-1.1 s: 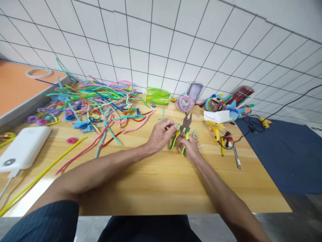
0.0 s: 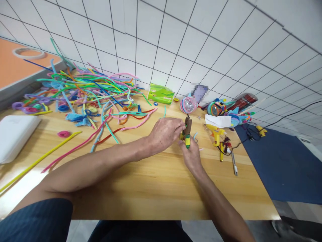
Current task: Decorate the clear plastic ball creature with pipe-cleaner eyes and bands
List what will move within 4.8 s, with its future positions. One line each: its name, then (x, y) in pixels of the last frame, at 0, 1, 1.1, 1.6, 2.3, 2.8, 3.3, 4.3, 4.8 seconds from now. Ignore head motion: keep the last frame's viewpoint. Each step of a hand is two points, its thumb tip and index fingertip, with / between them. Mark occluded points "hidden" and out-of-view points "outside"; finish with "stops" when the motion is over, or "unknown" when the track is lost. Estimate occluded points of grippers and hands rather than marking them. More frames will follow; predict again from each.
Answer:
left hand: (182, 127)/(181, 132) (182, 126)/(181, 131) (182, 126)/(181, 131) (180, 125)/(179, 131) (178, 124)/(177, 130) (179, 125)/(178, 130) (178, 126)/(177, 131) (169, 109)/(167, 115) (169, 115)/(166, 118)
right hand: (180, 140)/(179, 137) (181, 140)/(180, 139) (181, 139)/(180, 138) (177, 137)/(180, 137) (178, 140)/(176, 140) (178, 141)/(175, 139) (179, 139)/(179, 142) (184, 135)/(186, 140) (189, 132)/(185, 134)

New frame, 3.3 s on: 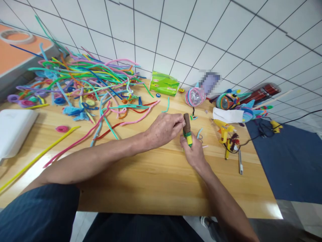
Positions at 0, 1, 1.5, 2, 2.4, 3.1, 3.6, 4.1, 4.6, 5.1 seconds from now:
pliers with green and yellow handles: (188, 130) (197, 129) (195, 123) (203, 139) (198, 131) (204, 135) (205, 131) (207, 138) (183, 126) (187, 130)
short green pipe cleaner piece: hidden hidden (160, 120) (166, 125) (171, 140) (170, 149) (169, 146) (169, 148) (169, 138) (169, 131)
left hand: (181, 123)/(180, 129) (172, 104)/(170, 111) (171, 109)/(168, 112) (176, 119)/(172, 122) (189, 137)/(181, 138) (194, 146)/(184, 146) (193, 141)/(182, 142) (193, 144)/(183, 145) (183, 134)/(175, 134) (182, 125)/(175, 126)
right hand: (181, 137)/(181, 139) (188, 132)/(190, 137) (193, 129)/(189, 130) (205, 139)/(207, 146) (199, 140)/(197, 138) (200, 128)/(198, 128) (203, 125)/(199, 125) (214, 119)/(207, 121) (182, 136)/(180, 132) (190, 140)/(188, 133)

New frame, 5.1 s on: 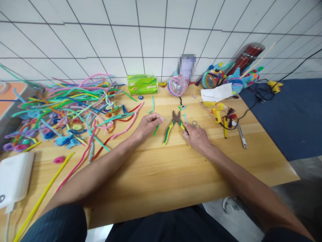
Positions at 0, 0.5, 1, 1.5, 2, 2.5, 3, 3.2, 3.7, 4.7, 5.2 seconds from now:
pliers with green and yellow handles: (176, 122) (162, 121) stops
short green pipe cleaner piece: (156, 130) (163, 129) (170, 127) (169, 120) (169, 121) (169, 122) (169, 118) (170, 116) (171, 114) (173, 121) (178, 116)
left hand: (167, 120)/(162, 123) (166, 129)/(166, 132) (168, 118)/(163, 121) (164, 113)/(161, 120) (167, 120)/(165, 121) (165, 117)/(163, 120) (165, 117)/(163, 121) (164, 116)/(162, 120) (164, 115)/(161, 120) (168, 125)/(166, 131) (169, 125)/(164, 133)
right hand: (184, 130)/(181, 124) (169, 128)/(168, 123) (170, 125)/(169, 121) (175, 123)/(173, 127) (175, 123)/(175, 128) (174, 124)/(174, 129) (176, 121)/(175, 124) (179, 118)/(178, 121) (181, 113)/(179, 118) (177, 118)/(177, 121) (183, 90)/(192, 84)

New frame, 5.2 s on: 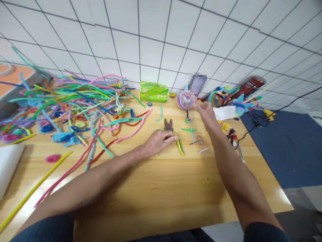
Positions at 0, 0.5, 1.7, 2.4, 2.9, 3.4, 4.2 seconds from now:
clear plastic ball creature with blue ears and red eyes: (187, 99) (185, 102) (172, 133) (172, 140) stops
short green pipe cleaner piece: (188, 130) (188, 130) (189, 130) (199, 128) (191, 144) (191, 144) hidden
yellow hot glue gun: (224, 126) (224, 126) (224, 126) (224, 126) (224, 126) (225, 120) (211, 149)
left hand: (178, 138)/(171, 144) (177, 134)/(170, 143) (175, 144)/(164, 121) (178, 154)/(173, 126) (177, 155)/(172, 127) (177, 155)/(172, 127) (178, 157)/(175, 128)
right hand: (193, 105)/(201, 101) (183, 105)/(189, 98) (192, 135)/(189, 133) (202, 129)/(200, 129) (223, 133)/(225, 135) (218, 125)/(218, 125) (204, 155)/(201, 149)

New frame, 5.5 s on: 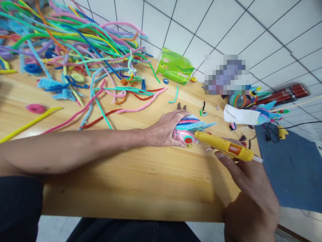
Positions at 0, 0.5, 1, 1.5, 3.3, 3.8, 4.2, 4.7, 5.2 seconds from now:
yellow hot glue gun: (225, 147) (225, 146) (226, 147) (230, 147) hidden hidden hidden (248, 135) (242, 131)
left hand: (186, 149)/(193, 117) (186, 148)/(193, 116) (186, 148)/(193, 116) (186, 148)/(192, 116) (181, 143)/(183, 110) (185, 147)/(186, 112) (186, 146)/(187, 112) (187, 146)/(188, 112) (188, 148)/(191, 112)

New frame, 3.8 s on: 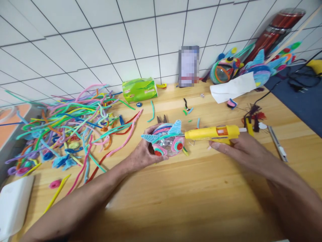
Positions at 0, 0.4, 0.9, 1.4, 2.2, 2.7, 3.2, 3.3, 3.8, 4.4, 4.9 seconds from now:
short green pipe cleaner piece: hidden hidden (192, 135) (192, 135) (191, 133) (209, 131) (156, 149) (155, 147) (151, 148) stops
yellow hot glue gun: hidden hidden (233, 115) (228, 113) (223, 110) stops
left hand: (170, 163)/(162, 124) (170, 163)/(162, 124) (171, 162)/(163, 124) (171, 164)/(164, 123) (170, 156)/(163, 123) (171, 160)/(166, 127) stops

